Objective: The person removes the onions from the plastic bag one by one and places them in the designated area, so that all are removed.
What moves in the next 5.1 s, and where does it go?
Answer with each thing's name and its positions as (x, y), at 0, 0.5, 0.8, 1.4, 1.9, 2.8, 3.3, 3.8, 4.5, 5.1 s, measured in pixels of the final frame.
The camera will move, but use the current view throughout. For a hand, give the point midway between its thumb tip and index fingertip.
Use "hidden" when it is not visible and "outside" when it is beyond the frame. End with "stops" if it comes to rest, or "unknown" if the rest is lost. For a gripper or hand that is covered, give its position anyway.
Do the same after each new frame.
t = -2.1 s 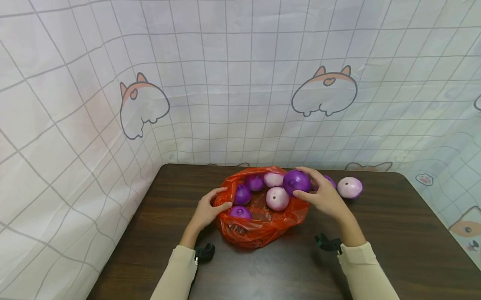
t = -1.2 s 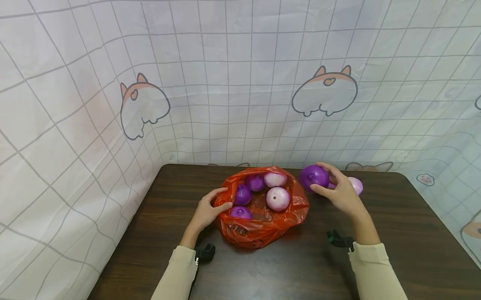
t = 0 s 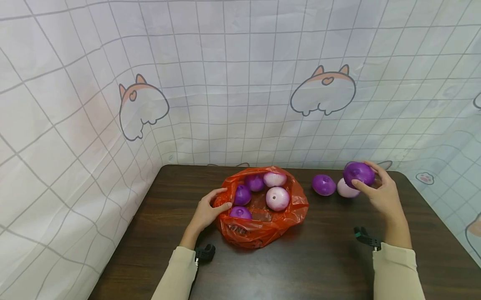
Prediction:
dark purple onion: (359, 175) (371, 179) (377, 183) (382, 190) (379, 196) (376, 194) stops
right hand: (354, 170) (365, 173) (370, 176) (376, 181) (371, 187) (372, 186) (373, 185) (373, 185) (378, 187) (390, 183)

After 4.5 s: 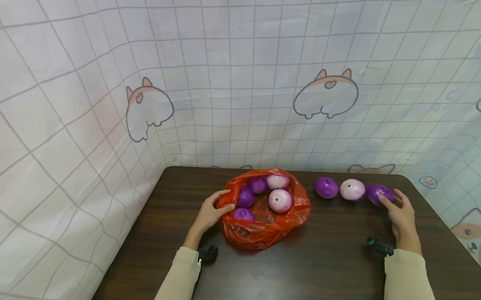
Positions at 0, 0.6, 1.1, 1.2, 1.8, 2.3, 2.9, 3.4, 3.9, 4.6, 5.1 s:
right hand: (381, 189) (393, 186) (362, 166) (351, 164) (293, 172) (275, 187) (274, 194) (271, 201) (271, 202) (273, 201) (277, 196)

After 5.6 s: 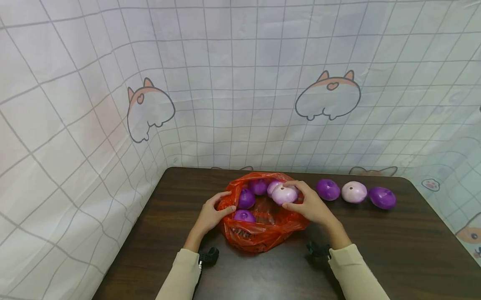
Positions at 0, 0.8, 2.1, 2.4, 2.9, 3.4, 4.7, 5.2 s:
pale pink-white onion: (285, 195) (290, 189) (316, 180) (319, 183) (325, 189) (334, 194) (334, 203) (333, 206)
right hand: (281, 193) (288, 188) (313, 179) (315, 182) (320, 187) (328, 190) (329, 201) (327, 202)

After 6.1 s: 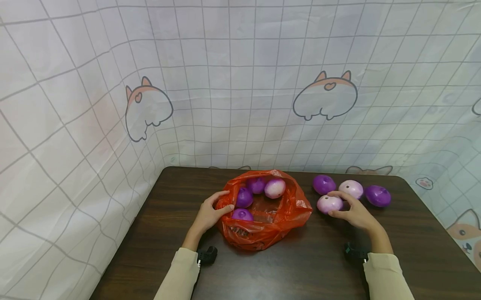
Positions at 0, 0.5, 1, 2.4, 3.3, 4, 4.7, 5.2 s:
right hand: (324, 200) (332, 194) (325, 184) (266, 186) (266, 189) (267, 192) (267, 188) (273, 184)

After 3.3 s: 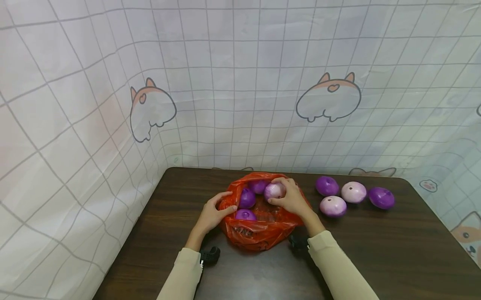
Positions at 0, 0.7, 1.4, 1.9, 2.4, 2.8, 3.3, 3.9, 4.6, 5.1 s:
purple and white onion: (274, 193) (275, 194) (274, 192) (279, 188) (296, 185) (312, 188) (331, 189) (345, 191) (362, 195) (364, 201)
right hand: (268, 190) (269, 193) (270, 189) (276, 185) (293, 183) (310, 184) (327, 186) (341, 186) (358, 190) (361, 196)

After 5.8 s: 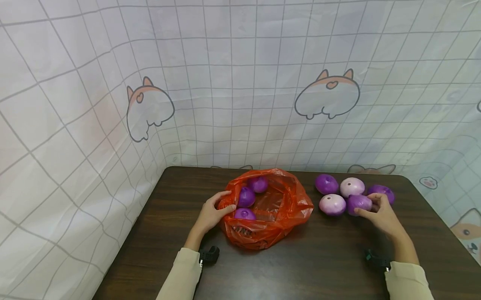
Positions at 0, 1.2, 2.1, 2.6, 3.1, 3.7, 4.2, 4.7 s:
right hand: (357, 200) (354, 205) (355, 190) (297, 191) (252, 204) (247, 212) (247, 216) (244, 216)

